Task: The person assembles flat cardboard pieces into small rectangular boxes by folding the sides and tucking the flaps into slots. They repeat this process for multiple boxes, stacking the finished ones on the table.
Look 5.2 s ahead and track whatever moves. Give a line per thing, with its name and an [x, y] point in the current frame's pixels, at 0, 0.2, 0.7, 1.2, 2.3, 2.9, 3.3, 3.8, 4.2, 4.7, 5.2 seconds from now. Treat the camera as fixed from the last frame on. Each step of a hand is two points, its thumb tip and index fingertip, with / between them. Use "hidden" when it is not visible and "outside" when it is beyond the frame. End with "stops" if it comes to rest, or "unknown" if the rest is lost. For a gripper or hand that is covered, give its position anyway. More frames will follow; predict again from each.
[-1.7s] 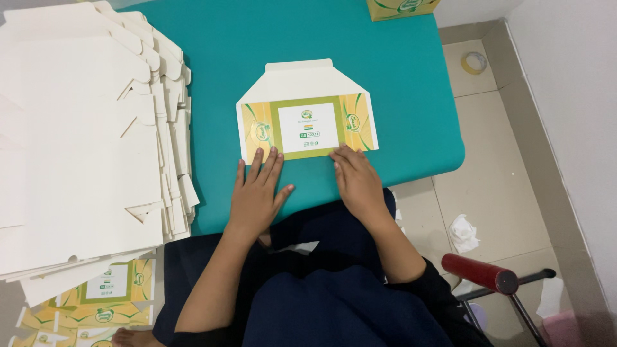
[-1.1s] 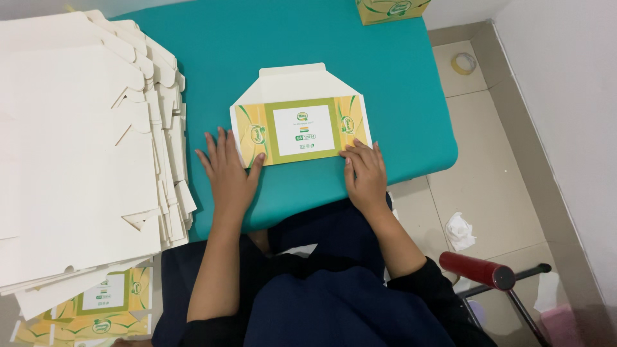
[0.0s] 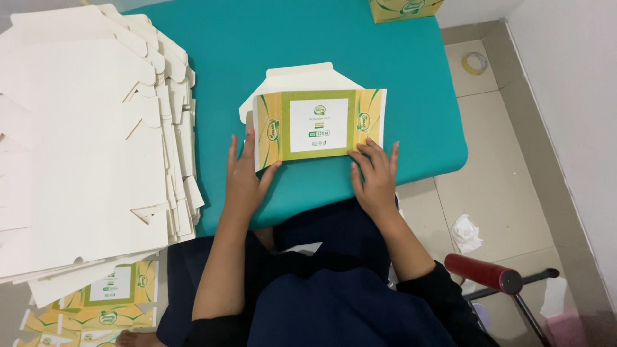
yellow and white cardboard box: [316, 118] [310, 116] [282, 103] [304, 115] [305, 115] [303, 114] [306, 108] [395, 64] [334, 104] [325, 104] [325, 103]
left hand: [280, 164]/[247, 128] [272, 164]/[230, 134] [260, 148]/[210, 124] [285, 164]/[287, 150] [280, 161]/[286, 151] [282, 161]/[286, 150] [280, 158]/[286, 149] [270, 154]/[265, 133] [267, 154]/[271, 143] [248, 149]/[240, 144] [262, 152]/[250, 136]
right hand: [353, 162]/[349, 153] [330, 190]/[324, 176] [297, 169]/[302, 138] [297, 190]/[297, 159] [341, 170]/[341, 164] [336, 140]/[334, 132] [365, 103]/[364, 97] [363, 116]/[346, 110] [330, 160]/[317, 149] [273, 180]/[271, 150] [259, 188]/[266, 144]

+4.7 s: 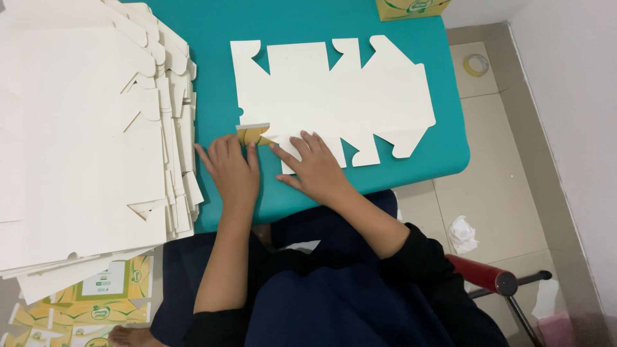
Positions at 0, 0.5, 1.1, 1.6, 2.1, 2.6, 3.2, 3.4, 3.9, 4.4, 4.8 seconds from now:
left hand: [250, 144]/[241, 139] [265, 148]/[253, 132] [267, 159]/[269, 136] [267, 162]/[274, 138] [281, 166]/[282, 133] [284, 164]/[285, 137] [294, 159]/[286, 136] [329, 163]/[320, 134] [335, 170]/[328, 139] [349, 173]/[338, 140] [353, 170]/[339, 141]
right hand: [275, 177]/[273, 146] [261, 184]/[269, 140] [267, 183]/[275, 142] [308, 161]/[294, 135] [309, 134]/[325, 102] [296, 149]/[295, 140] [337, 145]/[335, 135] [334, 150]/[334, 136] [350, 174]/[347, 148] [352, 132]/[364, 120] [352, 138]/[354, 130]

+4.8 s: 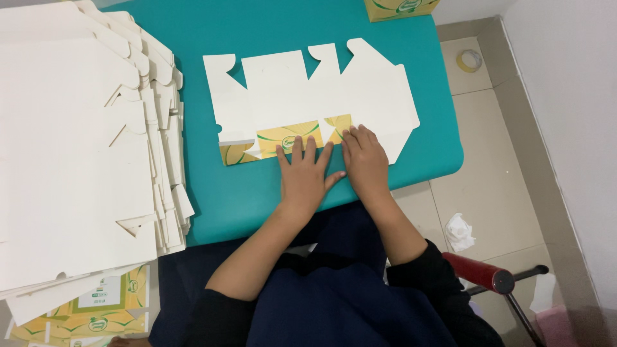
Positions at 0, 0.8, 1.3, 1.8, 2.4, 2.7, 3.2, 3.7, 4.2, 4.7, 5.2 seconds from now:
yellow and white cardboard box: [310, 105] [310, 105] [311, 106] [312, 103] [312, 104] [311, 91] [316, 106] [315, 107] [315, 107] [314, 108] [334, 121]
left hand: [345, 173]/[330, 144] [346, 184]/[331, 142] [347, 184]/[332, 143] [348, 183]/[331, 143] [349, 183]/[332, 143] [336, 172]/[312, 137] [317, 176]/[298, 145] [317, 177]/[297, 146] [316, 178]/[297, 147] [349, 212]/[342, 179] [295, 211]/[310, 205]
right hand: [343, 141]/[345, 133] [343, 154]/[340, 143] [398, 159]/[396, 142] [380, 129]/[383, 119] [380, 137]/[379, 123] [361, 165]/[362, 149] [323, 217]/[323, 194] [324, 211]/[339, 182] [330, 210]/[337, 184] [341, 201]/[355, 173] [361, 201]/[343, 184]

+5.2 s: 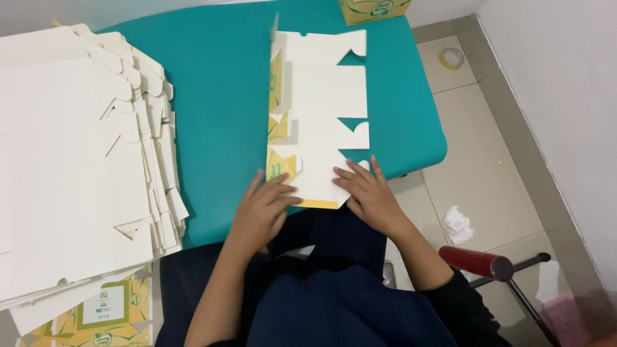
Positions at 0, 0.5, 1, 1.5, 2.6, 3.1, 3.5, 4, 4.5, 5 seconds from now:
yellow and white cardboard box: [318, 120] [318, 120] [313, 118] [313, 118] [300, 124] [298, 120] stops
left hand: [287, 208]/[300, 202] [235, 161]/[225, 148] [237, 164]/[233, 153] [245, 165]/[231, 153] [277, 168]/[265, 151] [280, 172]/[265, 148] [285, 175]/[273, 148] stops
right hand: [350, 195]/[332, 180] [257, 159]/[251, 157] [251, 149]/[245, 139] [277, 168]/[269, 156] [289, 189]/[281, 173] [280, 148]/[289, 126] [280, 149]/[281, 138] [291, 150]/[288, 148] [297, 156]/[294, 154] [296, 155]/[294, 153]

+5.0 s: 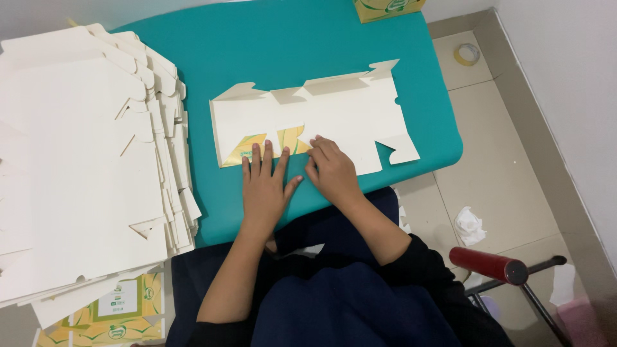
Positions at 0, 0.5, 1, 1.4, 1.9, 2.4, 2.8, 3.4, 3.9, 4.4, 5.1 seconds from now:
yellow and white cardboard box: [312, 120] [312, 119] [311, 118] [310, 116] [309, 116] [310, 117] [310, 118] [308, 119] [307, 121] [308, 118] [289, 91]
left hand: [304, 177]/[288, 148] [304, 177]/[287, 148] [304, 176]/[288, 147] [304, 176]/[287, 148] [303, 175]/[287, 148] [304, 177]/[288, 149] [340, 177]/[317, 140] [361, 181]/[346, 145] [361, 183]/[345, 147] [355, 177]/[346, 144] [319, 110]/[319, 95]
right hand: [311, 156]/[309, 154] [308, 164]/[305, 156] [334, 168]/[325, 147] [350, 129]/[358, 121] [318, 157]/[319, 151] [348, 147]/[353, 144] [351, 154]/[352, 146] [372, 171]/[376, 145] [399, 129]/[415, 114] [404, 131]/[405, 125] [366, 104]/[364, 98]

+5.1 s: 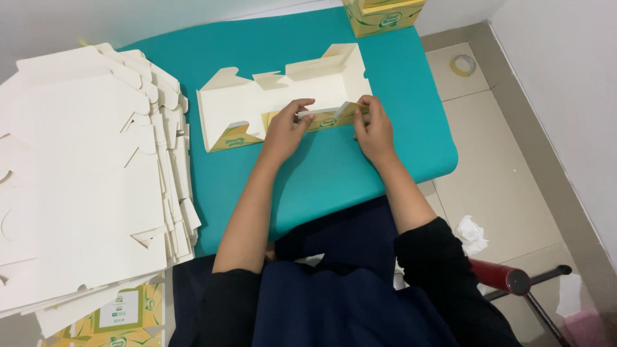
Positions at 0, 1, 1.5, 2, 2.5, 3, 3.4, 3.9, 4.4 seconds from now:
yellow and white cardboard box: [285, 100] [283, 101] [284, 99] [284, 102] [284, 97] [284, 96] [292, 87] [302, 88] [305, 100]
left hand: [314, 118]/[314, 104] [313, 118]/[313, 123] [286, 111]/[282, 93] [277, 131]/[272, 134] [304, 128]/[298, 129] [306, 120]/[302, 125] [321, 120]/[318, 123] [310, 126]/[310, 127] [273, 119]/[267, 101]
right hand: [360, 112]/[358, 106] [358, 115]/[342, 106] [346, 118]/[334, 110] [348, 117]/[336, 107] [344, 120]/[333, 114] [345, 120]/[334, 116] [343, 121]/[336, 118] [392, 110]/[382, 97] [331, 137]/[332, 131]

